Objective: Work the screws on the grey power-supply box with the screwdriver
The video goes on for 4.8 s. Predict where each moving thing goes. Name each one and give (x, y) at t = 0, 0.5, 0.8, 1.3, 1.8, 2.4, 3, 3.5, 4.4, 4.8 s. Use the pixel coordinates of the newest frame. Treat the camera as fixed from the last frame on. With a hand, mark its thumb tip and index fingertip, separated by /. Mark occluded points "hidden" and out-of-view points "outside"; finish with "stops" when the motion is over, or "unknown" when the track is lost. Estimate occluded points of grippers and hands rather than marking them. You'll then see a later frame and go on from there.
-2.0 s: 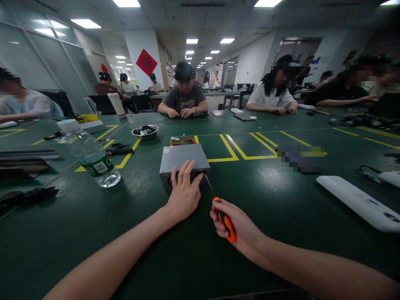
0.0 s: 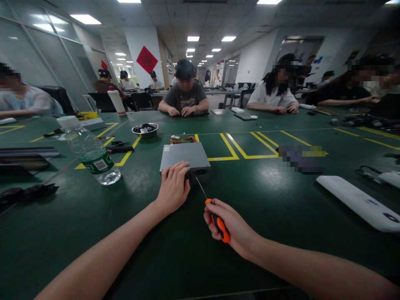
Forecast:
orange and black screwdriver: (214, 214) (213, 213) (212, 212) (213, 211) (213, 212) (214, 213) (214, 214) (212, 213) (211, 211) (204, 211)
left hand: (186, 180)/(190, 170) (187, 180)/(191, 171) (187, 180)/(191, 173) (186, 181)/(196, 176) (185, 181)/(194, 176) (185, 181)/(194, 176) (184, 181)/(194, 175) (185, 180)/(193, 174) stops
right hand: (206, 204)/(208, 211) (204, 203)/(207, 209) (205, 201)/(207, 208) (204, 201)/(207, 207) (205, 203)/(207, 209) (205, 202)/(207, 209) (204, 204)/(208, 211) (203, 202)/(207, 208) (205, 197)/(201, 203) (205, 200)/(196, 205)

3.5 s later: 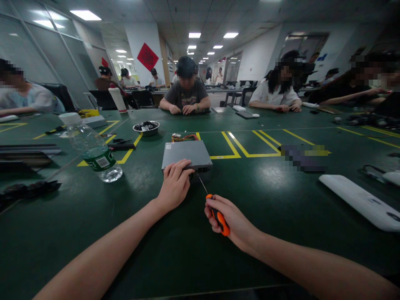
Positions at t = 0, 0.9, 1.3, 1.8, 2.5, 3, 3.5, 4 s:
orange and black screwdriver: (214, 210) (213, 209) (207, 208) (207, 209) (210, 208) stops
left hand: (187, 177)/(194, 172) (188, 177)/(193, 169) (188, 177)/(194, 169) (188, 176)/(194, 169) (189, 175)/(193, 171) (191, 172)/(193, 161) (192, 171)/(197, 165) (193, 171)/(197, 165)
right hand: (205, 199)/(209, 206) (207, 195)/(203, 201) (207, 197)/(198, 203) (207, 197)/(199, 202) (204, 198)/(204, 201) (204, 196)/(201, 201) (207, 194)/(203, 201) (203, 196)/(205, 202)

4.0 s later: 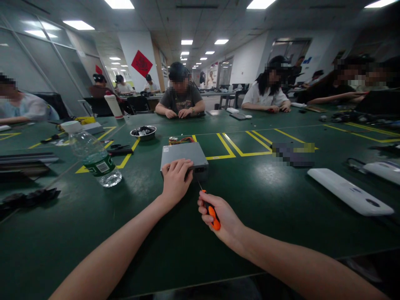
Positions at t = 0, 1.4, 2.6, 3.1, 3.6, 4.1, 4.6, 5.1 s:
orange and black screwdriver: (208, 204) (225, 203) (224, 201) stops
right hand: (200, 193)/(202, 199) (219, 191)/(216, 198) (218, 192)/(218, 193) (211, 192)/(214, 196) (213, 191)/(213, 195) (219, 187)/(214, 194) (218, 190)/(211, 196) (217, 189)/(212, 197)

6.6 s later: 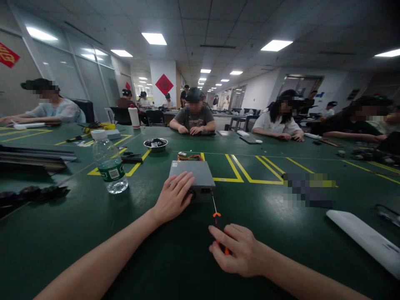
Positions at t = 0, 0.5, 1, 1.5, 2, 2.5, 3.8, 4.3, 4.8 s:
orange and black screwdriver: (219, 224) (220, 230) (221, 226) (222, 225) (222, 229) (223, 226) (226, 222) stops
left hand: (191, 195)/(196, 180) (190, 193)/(195, 183) (189, 192)/(196, 182) (190, 195)/(196, 182) (190, 195)/(196, 182) (189, 195)/(195, 182) (198, 207)/(208, 194) stops
right hand: (216, 248)/(210, 250) (220, 259)/(220, 251) (223, 249)/(216, 247) (226, 249)/(213, 241) (223, 254)/(213, 242) (221, 251)/(221, 246) (227, 239)/(222, 237) (228, 232)/(222, 231) (229, 232)/(220, 219)

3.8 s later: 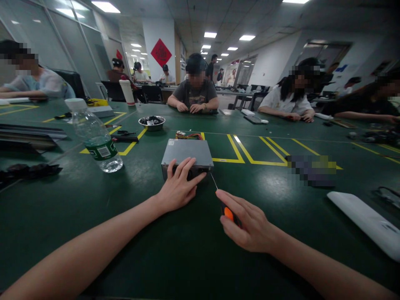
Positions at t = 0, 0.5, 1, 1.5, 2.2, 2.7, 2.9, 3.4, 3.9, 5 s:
orange and black screwdriver: (224, 203) (226, 204) (225, 205) (227, 205) (228, 204) (229, 211) (226, 210) (218, 207) (232, 203) (222, 209)
left hand: (196, 187)/(206, 174) (196, 188)/(205, 173) (194, 188)/(205, 173) (198, 188)/(210, 175) (201, 189)/(210, 173) (200, 189)/(210, 175) (189, 186)/(199, 182) (186, 181)/(192, 179) (190, 185)/(203, 174) (193, 188)/(205, 173)
right hand: (225, 219)/(219, 218) (226, 213)/(219, 212) (227, 213)/(217, 201) (229, 214)/(220, 204) (229, 210)/(225, 214) (229, 216)/(221, 219) (226, 215)/(219, 218) (218, 211)/(210, 212) (230, 209)/(230, 219) (222, 216)/(212, 205)

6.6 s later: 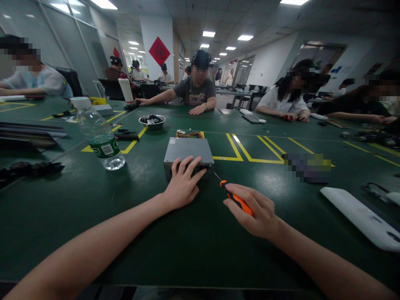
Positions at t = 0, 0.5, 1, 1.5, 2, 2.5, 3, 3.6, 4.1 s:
orange and black screwdriver: (232, 193) (231, 196) (229, 196) (228, 197) (226, 197) (228, 194) (226, 197) (225, 203) (220, 199)
left hand: (195, 184)/(206, 171) (199, 184)/(210, 171) (198, 184)/(210, 171) (199, 183)/(209, 170) (199, 183)/(209, 171) (199, 184)/(210, 170) (200, 184)/(210, 170) (200, 184)/(211, 171) (188, 172)/(195, 161)
right hand: (228, 203)/(224, 204) (227, 206)/(224, 206) (224, 207)/(221, 207) (223, 207)/(219, 206) (223, 209)/(217, 207) (225, 205)/(220, 203) (223, 208)/(219, 206) (224, 210)/(223, 214) (218, 207)/(214, 208)

